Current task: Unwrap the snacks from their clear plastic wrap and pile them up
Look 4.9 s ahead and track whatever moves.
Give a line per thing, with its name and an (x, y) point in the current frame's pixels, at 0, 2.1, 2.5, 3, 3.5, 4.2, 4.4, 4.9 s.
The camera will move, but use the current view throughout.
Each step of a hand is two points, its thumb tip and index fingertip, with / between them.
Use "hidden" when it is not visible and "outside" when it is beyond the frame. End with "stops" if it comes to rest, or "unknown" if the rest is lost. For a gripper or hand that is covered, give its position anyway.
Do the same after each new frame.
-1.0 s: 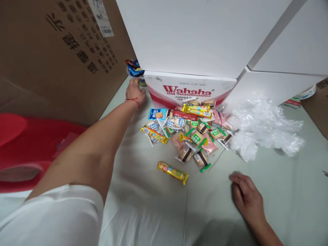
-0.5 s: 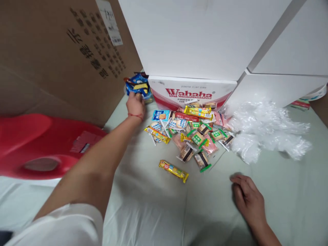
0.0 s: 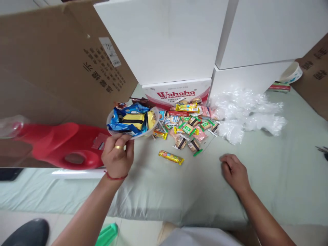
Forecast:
clear plastic bowl: (133, 123) (287, 93) (291, 92) stops
bunch of blue and brown snack packets: (129, 118) (178, 119) stops
clear plastic wrap sheet: (232, 132) (232, 132) (230, 132) (253, 144) (244, 150) (253, 170) (235, 167) (215, 166)
small wad of clear plastic wrap: hidden hidden hidden hidden (215, 149) (236, 144) (243, 142) (243, 142)
left hand: (134, 137)/(132, 136) (223, 168)/(226, 175) (222, 168)/(225, 174) (218, 157)/(217, 151) (213, 152)/(208, 153) (221, 160)/(219, 160) (223, 180)/(223, 169) (214, 162)/(211, 163)
right hand: (226, 163)/(220, 160) (291, 104)/(288, 102) (240, 133)/(242, 134) (249, 139)/(247, 136) (238, 149)/(237, 148) (240, 167)/(239, 169) (225, 166)/(224, 170) (212, 171)/(216, 164)

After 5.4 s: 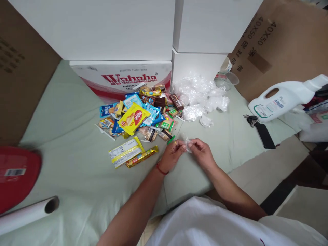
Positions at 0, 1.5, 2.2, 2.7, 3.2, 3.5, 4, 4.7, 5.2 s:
clear plastic wrap sheet: (187, 145) (184, 143) (188, 149) (189, 153) (188, 158) (184, 158) (188, 149) (185, 146) (185, 150)
left hand: (186, 144)/(184, 148) (183, 143)/(178, 145) (179, 139)/(179, 140) (176, 137)/(179, 144) (179, 142)/(177, 135) (182, 142)/(180, 148) (181, 144)/(180, 143) (183, 144)/(183, 146) (186, 145)/(184, 148)
right hand: (189, 144)/(190, 145) (192, 146)/(191, 148) (194, 141)/(195, 143) (200, 140)/(201, 140) (196, 143)/(190, 144) (188, 140)/(186, 143) (193, 134)/(190, 134) (185, 144)/(185, 144) (186, 145)/(186, 146)

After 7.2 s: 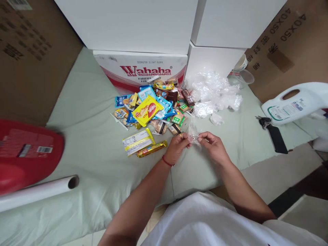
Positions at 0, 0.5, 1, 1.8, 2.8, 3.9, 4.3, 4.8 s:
clear plastic wrap sheet: (193, 137) (199, 143) (221, 141) (199, 143) (190, 145) (201, 145) (199, 146) (192, 146)
left hand: (193, 139)/(189, 142) (191, 136)/(188, 133) (194, 154)/(193, 145) (178, 149)/(176, 151) (206, 151)/(205, 148) (191, 148)/(185, 149) (179, 150)/(172, 152) (171, 149)/(163, 150)
right hand: (198, 138)/(199, 139) (205, 136)/(206, 139) (222, 124)/(219, 121) (223, 135)/(223, 137) (218, 140)/(217, 134) (224, 143)/(222, 138) (227, 129)/(226, 126) (219, 156)/(214, 159)

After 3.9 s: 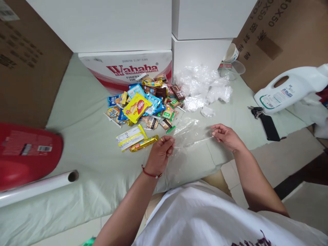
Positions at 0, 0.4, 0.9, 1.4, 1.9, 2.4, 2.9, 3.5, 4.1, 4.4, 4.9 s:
clear plastic wrap sheet: (189, 137) (187, 137) (180, 138) (183, 140) (194, 132) (196, 130) (191, 129) (191, 143) (190, 149) stops
left hand: (177, 139)/(173, 141) (166, 142)/(161, 145) (159, 141)/(154, 144) (156, 148)/(156, 141) (180, 136)/(182, 133) (170, 127)/(176, 133) (170, 139)/(175, 138) (175, 134)/(173, 140) (159, 140)/(172, 135) (159, 138)/(160, 142) (169, 148)/(164, 137)
right hand: (212, 133)/(211, 129) (215, 121)/(214, 118) (207, 146)/(202, 149) (215, 145)/(212, 148) (217, 143)/(213, 147) (217, 130)/(212, 128) (187, 139)/(185, 137) (182, 179)/(179, 181) (165, 190)/(165, 185) (162, 192)/(161, 187) (166, 186)/(162, 180)

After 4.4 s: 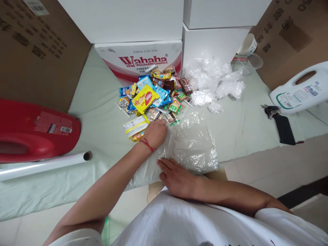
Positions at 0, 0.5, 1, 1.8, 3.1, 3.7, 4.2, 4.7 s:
yellow Nabati wafer packet: (146, 98) (146, 98) (146, 98) (138, 103) (197, 157) (184, 140) (184, 142) (189, 141)
yellow and white wafer packet: (136, 125) (136, 125) (136, 125) (136, 125) (191, 159) hidden hidden hidden
clear plastic wrap sheet: (192, 143) (191, 145) (175, 144) (171, 150) (178, 142) (188, 149) stops
left hand: (164, 130)/(164, 134) (173, 140)/(169, 129) (173, 138)/(169, 125) (173, 138)/(169, 127) (172, 138)/(169, 126) stops
right hand: (163, 180)/(162, 176) (167, 175)/(164, 169) (205, 133)/(204, 128) (145, 102)/(140, 98) (201, 163)/(192, 147) (187, 148)/(182, 133) (188, 147)/(181, 134) (196, 165)/(191, 146)

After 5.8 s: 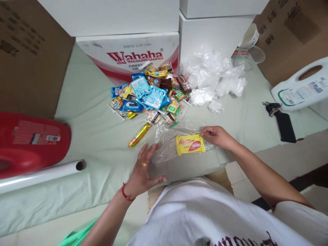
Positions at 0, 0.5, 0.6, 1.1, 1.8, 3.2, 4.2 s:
clear plastic wrap sheet: (184, 142) (187, 140) (187, 140) (185, 137) (184, 139) (184, 147) (184, 152)
left hand: (166, 172)/(158, 147) (149, 145)/(146, 139) (164, 155)/(168, 151) (190, 151)/(193, 143) (190, 150)/(193, 144) (169, 139)/(171, 132) (171, 155)/(165, 158)
right hand: (200, 135)/(201, 138) (211, 134)/(211, 132) (212, 128)/(211, 127) (183, 124)/(184, 123) (183, 121)/(184, 122) (191, 150)/(181, 151) (190, 159)/(184, 155)

